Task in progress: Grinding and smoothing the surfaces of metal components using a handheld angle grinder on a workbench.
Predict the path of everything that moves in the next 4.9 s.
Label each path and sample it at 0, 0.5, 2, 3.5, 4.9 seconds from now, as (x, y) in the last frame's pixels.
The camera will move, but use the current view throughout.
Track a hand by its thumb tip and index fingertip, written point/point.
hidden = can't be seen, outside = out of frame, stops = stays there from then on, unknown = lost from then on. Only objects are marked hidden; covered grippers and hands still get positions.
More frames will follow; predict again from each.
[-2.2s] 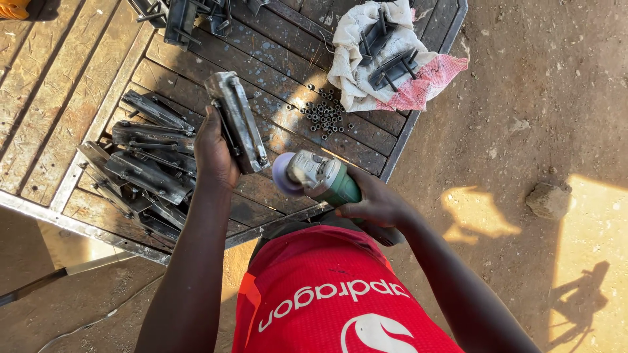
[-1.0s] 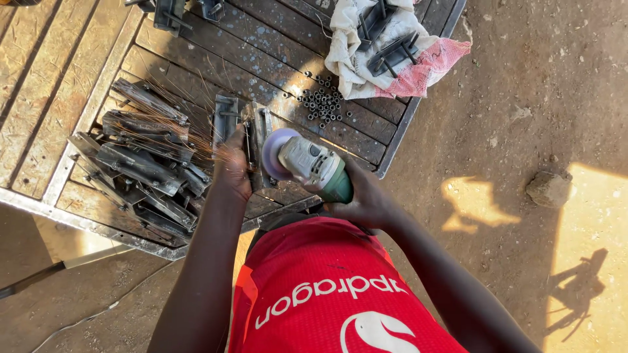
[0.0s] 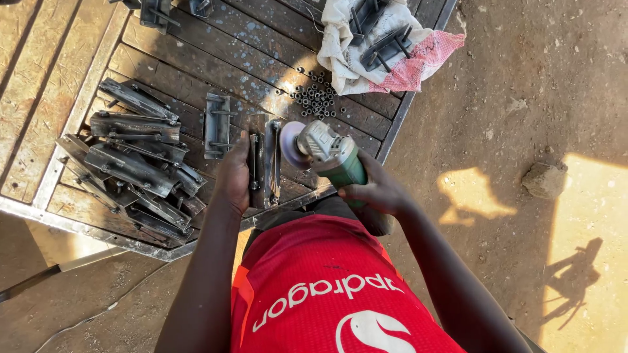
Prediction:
green angle grinder with purple disc: (332, 157) (326, 155) (313, 146) (325, 144) (312, 153)
steel bracket with two bolts: (265, 163) (267, 159) (281, 174) (263, 156) (270, 187)
left hand: (244, 134)/(261, 134) (251, 132)/(264, 134) (241, 153)/(263, 148) (259, 158)/(257, 161) (264, 162)/(272, 173)
right hand: (336, 192)/(337, 158) (329, 187)/(329, 157) (310, 182)/(330, 155) (317, 181)/(340, 157) (310, 188)/(326, 157)

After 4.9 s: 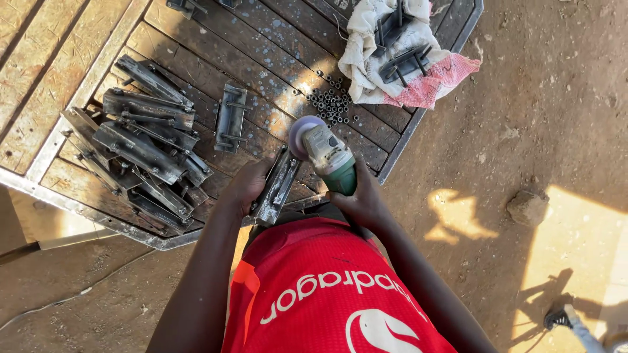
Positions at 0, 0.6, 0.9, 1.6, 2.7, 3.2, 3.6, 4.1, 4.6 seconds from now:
green angle grinder with purple disc: (329, 157) (330, 162) (330, 157) (344, 144) (330, 161) (322, 174) (332, 152) (321, 151) (327, 152)
steel bracket with two bolts: (278, 185) (281, 194) (276, 191) (274, 177) (272, 150) (258, 120) (260, 123) (272, 131) (270, 127)
left hand: (276, 160)/(281, 171) (298, 164)/(297, 180) (278, 164)/(283, 173) (267, 150)/(278, 162) (254, 125)/(257, 119) (240, 95)/(244, 91) (245, 103)/(250, 107) (261, 112)/(265, 122) (255, 108)/(260, 118)
right hand: (324, 191)/(341, 162) (333, 198)/(346, 153) (332, 194)/(346, 164) (337, 180)/(354, 155) (328, 196)/(341, 165) (332, 210)/(337, 176) (335, 191)/(351, 162) (325, 189)/(340, 152) (333, 189)/(345, 153)

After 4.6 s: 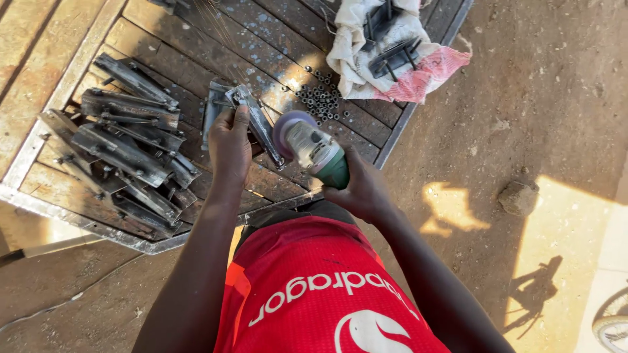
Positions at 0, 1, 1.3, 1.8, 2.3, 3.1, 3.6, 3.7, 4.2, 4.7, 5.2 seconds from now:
green angle grinder with purple disc: (315, 151) (328, 135) (345, 127) (339, 139) (344, 140) (342, 143) (316, 143) (312, 143) (334, 138) (325, 125) (329, 131)
steel bracket with two bolts: (257, 126) (282, 156) (291, 164) (295, 166) (288, 155) (271, 160) (278, 171) (276, 173) (245, 152) hidden hidden
left hand: (241, 108)/(246, 118) (284, 142)/(282, 141) (291, 151)/(291, 145) (300, 160)/(294, 145) (291, 157)/(285, 140) (273, 151)/(267, 136) (282, 160)/(275, 147) (283, 162)/(272, 149) (246, 144)/(236, 143) (139, 22)/(150, 36) (236, 127)/(218, 124)
right hand: (322, 189)/(334, 152) (322, 173)/(343, 148) (331, 161)/(354, 136) (333, 178)/(356, 156) (336, 178)/(358, 154) (336, 180)/(356, 159) (321, 182)/(339, 149) (319, 182)/(335, 148) (326, 173)/(346, 151) (308, 154)/(332, 137) (317, 164)/(340, 144)

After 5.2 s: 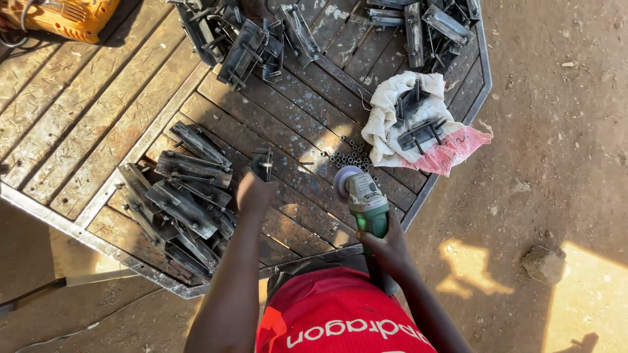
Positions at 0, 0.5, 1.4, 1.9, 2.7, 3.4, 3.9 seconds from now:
green angle grinder with purple disc: (366, 201) (390, 197) (393, 216) (392, 213) (401, 190) (403, 195) (408, 206)
steel bracket with two bolts: (262, 167) (309, 218) (346, 240) (352, 215) (367, 206) (352, 203) (349, 203)
left hand: (279, 185)/(262, 181) (306, 218)/(301, 210) (330, 220)/(316, 213) (343, 194)/(325, 185) (348, 184)/(340, 176) (335, 184)/(342, 183) (334, 186)/(336, 185)
right hand: (354, 231)/(374, 212) (382, 228)/(395, 208) (405, 245)/(393, 209) (408, 245)/(385, 207) (414, 215)/(399, 191) (418, 223)/(402, 194) (421, 231)/(404, 199)

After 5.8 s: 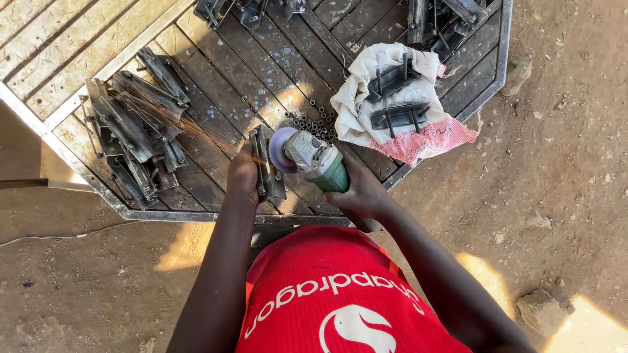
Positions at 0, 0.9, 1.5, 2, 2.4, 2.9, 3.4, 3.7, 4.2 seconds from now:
green angle grinder with purple disc: (316, 161) (319, 157) (325, 179) (320, 177) (320, 177) (318, 179) (320, 175) stops
steel bracket with two bolts: (266, 163) (259, 156) (240, 131) (242, 126) (246, 125) (246, 127) (238, 131) (237, 134) (239, 140)
left hand: (248, 143)/(262, 151) (232, 134)/(249, 142) (207, 125)/(226, 110) (217, 113)/(229, 100) (221, 113)/(234, 103) (221, 118)/(234, 104) (209, 121)/(225, 111) (205, 121)/(226, 119) (205, 126)/(226, 123)
right hand: (319, 197)/(328, 152) (317, 193)/(327, 153) (332, 206)/(329, 170) (334, 205)/(325, 175) (334, 205)/(325, 173) (331, 208)/(321, 177) (331, 206)/(326, 177) (331, 205)/(330, 171) (329, 207)/(335, 177)

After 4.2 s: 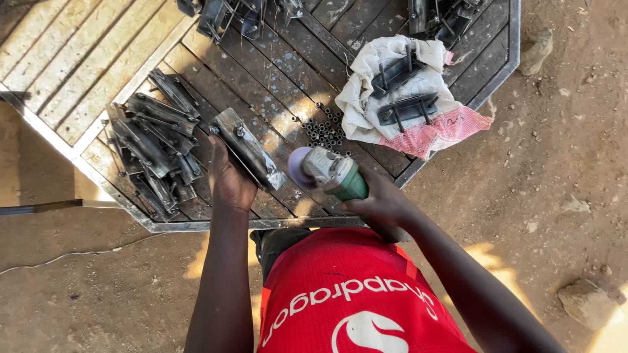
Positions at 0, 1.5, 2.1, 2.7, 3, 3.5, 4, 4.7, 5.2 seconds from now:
green angle grinder with purple disc: (333, 174) (331, 156) (342, 160) (327, 184) (325, 186) (325, 194) (334, 172) (341, 175) (333, 177)
steel bracket with two bolts: (247, 150) (296, 201) (291, 192) (276, 181) (274, 182) (261, 171) (240, 163) (265, 187) (278, 194)
left hand: (214, 140)/(234, 135) (289, 171)/(301, 181) (278, 168)/(292, 173) (251, 159)/(269, 165) (252, 161)/(270, 168) (237, 156)/(252, 153) (214, 153)/(232, 140) (264, 196)/(248, 195) (291, 201)/(268, 198)
right hand: (340, 209)/(345, 178) (338, 192)/(348, 158) (344, 196)/(358, 166) (335, 216)/(343, 182) (337, 221)/(341, 181) (337, 228)/(340, 186) (337, 204)/(349, 176) (338, 204)/(355, 181) (332, 207)/(349, 179)

